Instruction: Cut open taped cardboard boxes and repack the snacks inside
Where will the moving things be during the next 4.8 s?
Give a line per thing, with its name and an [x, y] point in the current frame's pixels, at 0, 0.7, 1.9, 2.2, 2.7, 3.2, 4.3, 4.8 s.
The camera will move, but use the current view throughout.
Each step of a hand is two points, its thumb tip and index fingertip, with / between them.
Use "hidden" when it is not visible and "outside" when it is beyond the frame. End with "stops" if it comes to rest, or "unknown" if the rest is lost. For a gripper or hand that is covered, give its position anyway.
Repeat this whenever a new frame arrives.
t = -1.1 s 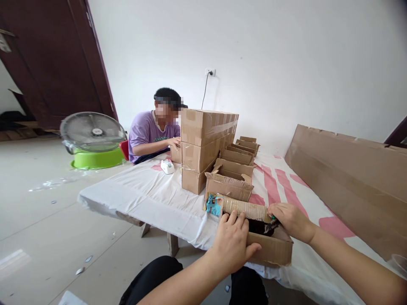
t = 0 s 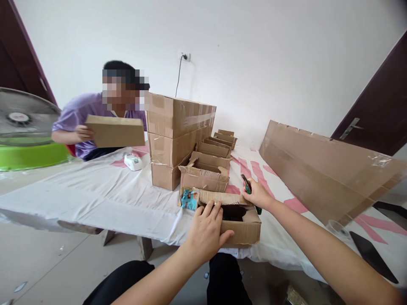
green utility knife: [249, 190] [256, 196] [267, 196] [305, 222] [306, 261] [313, 273] hidden hidden
left hand: [233, 230]/[224, 210] [231, 231]/[224, 211] [229, 230]/[223, 212] [229, 230]/[223, 212] [230, 230]/[222, 213] [231, 230]/[223, 213] [230, 230]/[224, 215] [230, 231]/[224, 218]
right hand: [244, 193]/[245, 189] [244, 194]/[248, 188] [258, 188]/[258, 191] [292, 216]/[294, 218] [303, 260]/[299, 257] [303, 266]/[299, 262] unknown

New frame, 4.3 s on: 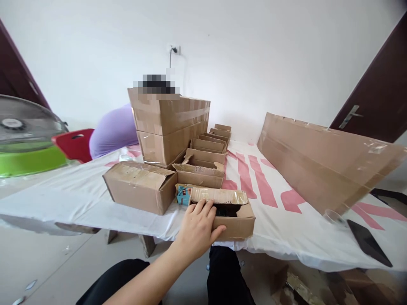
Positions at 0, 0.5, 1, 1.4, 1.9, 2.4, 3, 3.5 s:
green utility knife: hidden hidden hidden [274, 220] [271, 231] stops
green and white tube-shaped pack: hidden hidden [213, 212] [213, 212] [213, 212] [211, 212] [210, 210] [215, 167]
left hand: [223, 223]/[217, 210] [223, 224]/[217, 212] [209, 212]/[209, 208] [208, 217]/[203, 186] [205, 223]/[205, 186] [205, 225]/[205, 189] [206, 224]/[205, 189] [195, 189]/[195, 171]

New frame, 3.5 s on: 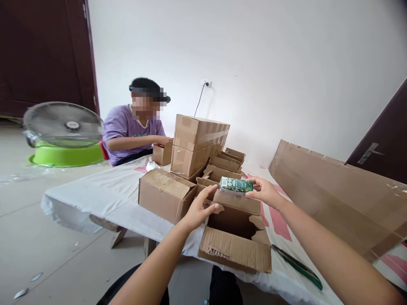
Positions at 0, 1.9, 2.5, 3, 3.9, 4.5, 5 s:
small cardboard box with blue tape: [235, 236] [241, 235] [221, 230] [220, 225] [219, 213] [219, 206] [218, 205]
green and white tube-shaped pack: [237, 186] hidden [260, 231] stops
left hand: [218, 204]/[217, 186] [207, 257]/[210, 204] [191, 249]/[192, 201] [197, 241]/[196, 198] unknown
right hand: [246, 195]/[244, 183] [268, 238]/[266, 231] [259, 236]/[269, 229] [218, 275]/[209, 268] [212, 249]/[203, 234] [211, 241]/[202, 228] [216, 236]/[205, 226]

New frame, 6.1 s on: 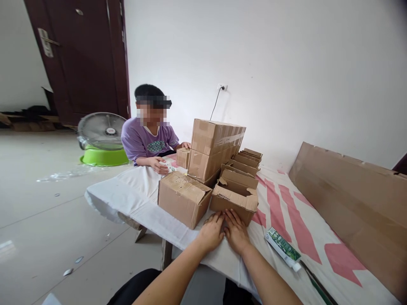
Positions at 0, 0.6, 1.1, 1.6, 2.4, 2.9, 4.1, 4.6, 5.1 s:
small cardboard box with blue tape: [235, 198] [244, 192] stops
green and white tube-shaped pack: [283, 248] [283, 248] [279, 242] [263, 223] [234, 207] [229, 208] [235, 207] [239, 208] [239, 208]
small cardboard box with clear tape and purple contents: [184, 199] [184, 199] [184, 199] [184, 199] [184, 199] [184, 199] [184, 199] [184, 199] [213, 222]
left hand: [222, 233]/[224, 215] [220, 237]/[223, 222] [231, 239]/[234, 228] [248, 214]/[247, 205] [227, 205]/[225, 196] [229, 220]/[230, 213] [225, 217]/[230, 211] [156, 192]/[154, 189] unknown
right hand: [228, 229]/[223, 214] [230, 215]/[229, 205] [280, 250]/[281, 233] [269, 233]/[267, 217] [240, 215]/[241, 205] [236, 221]/[236, 215] [235, 220]/[234, 216] [232, 223]/[231, 223] [230, 223]/[229, 214]

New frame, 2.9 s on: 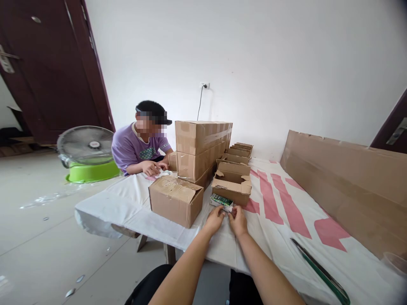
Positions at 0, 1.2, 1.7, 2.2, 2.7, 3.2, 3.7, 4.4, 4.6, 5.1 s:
green utility knife: [321, 272] [321, 272] [321, 272] [321, 272] [321, 272] [321, 272] [312, 261] [286, 224] [251, 220] [280, 232]
small cardboard box with clear tape and purple contents: [176, 201] [176, 201] [176, 201] [207, 218] [243, 238] [247, 241] stops
left hand: [224, 214]/[225, 207] [216, 211]/[221, 205] [146, 198]/[145, 195] unknown
right hand: [231, 213]/[231, 208] [229, 213]/[228, 210] [227, 216]/[226, 216] [224, 216]/[223, 208] [255, 274]/[265, 261] [257, 280]/[269, 268] [313, 268]/[310, 258] [293, 231]/[289, 219] [268, 225]/[257, 218] [307, 240]/[282, 233]

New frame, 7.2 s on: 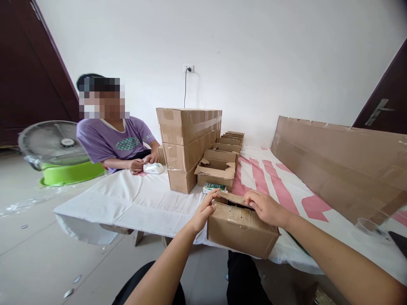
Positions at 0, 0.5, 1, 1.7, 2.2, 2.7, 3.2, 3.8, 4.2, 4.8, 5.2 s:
left hand: [215, 207]/[222, 197] [215, 206]/[222, 198] [216, 205]/[221, 199] [217, 204]/[221, 207] [216, 205]/[222, 208] [218, 206]/[222, 210] [219, 205]/[221, 210] [209, 205]/[218, 217] [224, 227]/[224, 220] stops
right hand: [253, 203]/[248, 207] [280, 206]/[280, 209] [290, 248]/[286, 250] [266, 205]/[262, 204] [240, 203]/[238, 209] [243, 205]/[239, 211] [253, 199]/[251, 205] [295, 239]/[296, 244] [293, 247]/[292, 249] [291, 251]/[288, 253] [289, 248]/[286, 251]

